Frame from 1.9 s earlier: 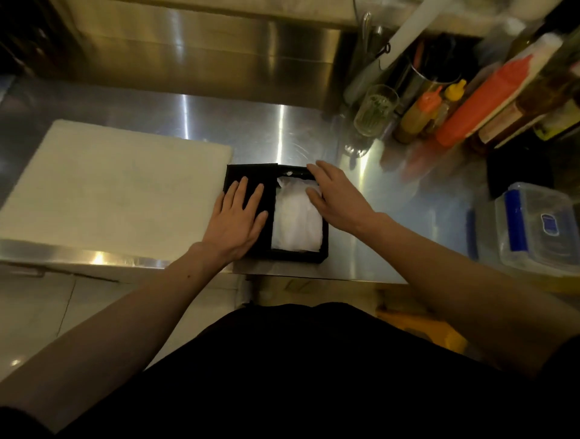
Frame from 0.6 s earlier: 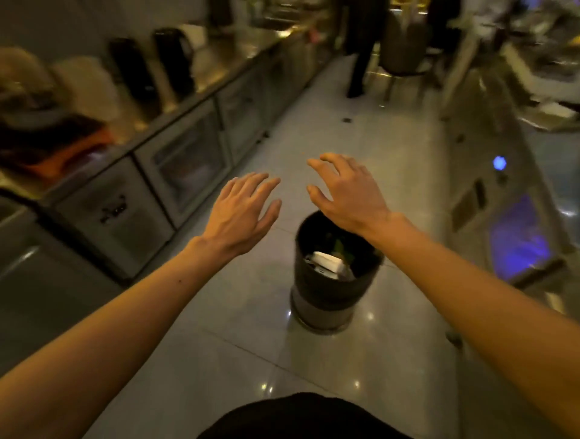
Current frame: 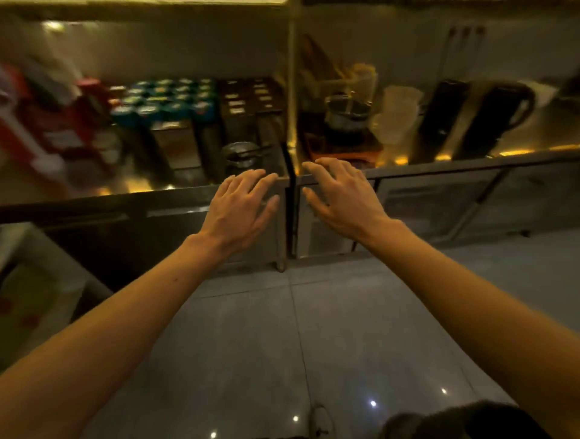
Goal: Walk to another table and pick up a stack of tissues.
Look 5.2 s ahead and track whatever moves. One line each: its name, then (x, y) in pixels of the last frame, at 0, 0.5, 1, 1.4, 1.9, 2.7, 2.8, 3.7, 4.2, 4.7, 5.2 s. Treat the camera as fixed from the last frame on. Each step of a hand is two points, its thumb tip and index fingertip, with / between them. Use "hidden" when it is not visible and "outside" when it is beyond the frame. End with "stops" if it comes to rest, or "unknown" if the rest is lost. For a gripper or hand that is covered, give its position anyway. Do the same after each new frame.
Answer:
stack of white tissues: hidden hidden outside outside outside (137, 12) (136, 12) outside outside outside outside
left hand: (274, 198)/(271, 176) (180, 129)/(169, 113) (95, 40)/(87, 24) (101, 24)/(96, 12) outside outside outside outside outside outside outside
right hand: (306, 190)/(307, 163) (207, 102)/(200, 76) (120, 20)/outside (120, 3)/outside outside outside outside outside outside outside outside

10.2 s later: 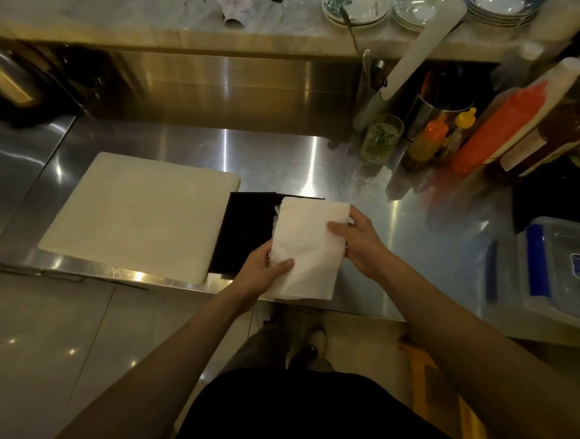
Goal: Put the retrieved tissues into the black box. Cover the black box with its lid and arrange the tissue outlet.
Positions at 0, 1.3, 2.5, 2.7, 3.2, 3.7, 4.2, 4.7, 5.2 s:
black tissue box with hinged lid: (263, 234) (263, 234) (263, 234) (263, 234) (263, 234) (263, 234) (279, 246) (275, 242) (287, 242)
stack of white tissues: (308, 248) (292, 233) (294, 236) (293, 240) stops
left hand: (294, 260)/(290, 244) (276, 243)/(264, 208) (309, 237)/(305, 212) (310, 241)/(306, 216) (312, 248)/(308, 222) (303, 236)/(309, 216) (241, 222)/(230, 211) (217, 210)/(229, 209) (256, 217)/(270, 226)
right hand: (327, 222)/(328, 207) (311, 212)/(321, 205) (328, 207)/(325, 208) (331, 208)/(322, 211) (330, 210)/(320, 213) (330, 211)/(321, 213) (330, 213)/(319, 214) (335, 213)/(320, 219) (342, 208)/(320, 224)

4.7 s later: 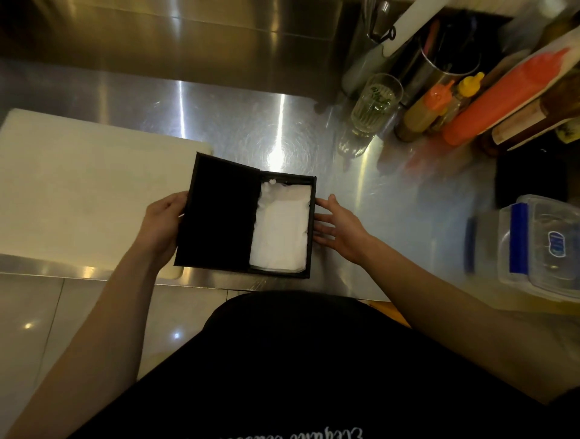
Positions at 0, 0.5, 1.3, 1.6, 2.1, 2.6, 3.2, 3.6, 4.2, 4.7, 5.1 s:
black tissue box with hinged lid: (256, 220) (270, 221) (283, 222) (282, 222) (290, 180) (298, 165) (306, 202) (302, 206) (301, 216) stops
folded white tissue: hidden hidden hidden hidden hidden hidden (305, 181) (301, 206) (301, 214) stops
left hand: (190, 195)/(205, 192) (243, 206)/(258, 214) (274, 225)/(261, 210) (274, 226)/(261, 210) (261, 168)/(272, 163) (247, 153)/(261, 160) (265, 190)/(273, 188) (276, 226)/(270, 198) (279, 237)/(274, 209) stops
right hand: (330, 195)/(312, 200) (340, 190)/(311, 206) (312, 218)/(305, 213) (312, 219)/(303, 218) (325, 194)/(320, 173) (354, 159)/(335, 163) (346, 190)/(336, 189) (327, 206)/(334, 192) (299, 229)/(306, 193) (296, 216)/(299, 208) (295, 216)/(301, 220)

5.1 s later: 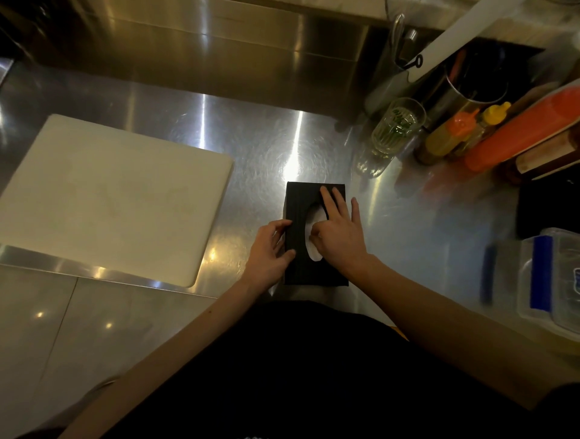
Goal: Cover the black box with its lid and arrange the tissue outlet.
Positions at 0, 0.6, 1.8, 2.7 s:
right hand: (310, 233)/(316, 237) (317, 228)/(320, 216) (317, 230)/(323, 217) (329, 221)/(331, 210)

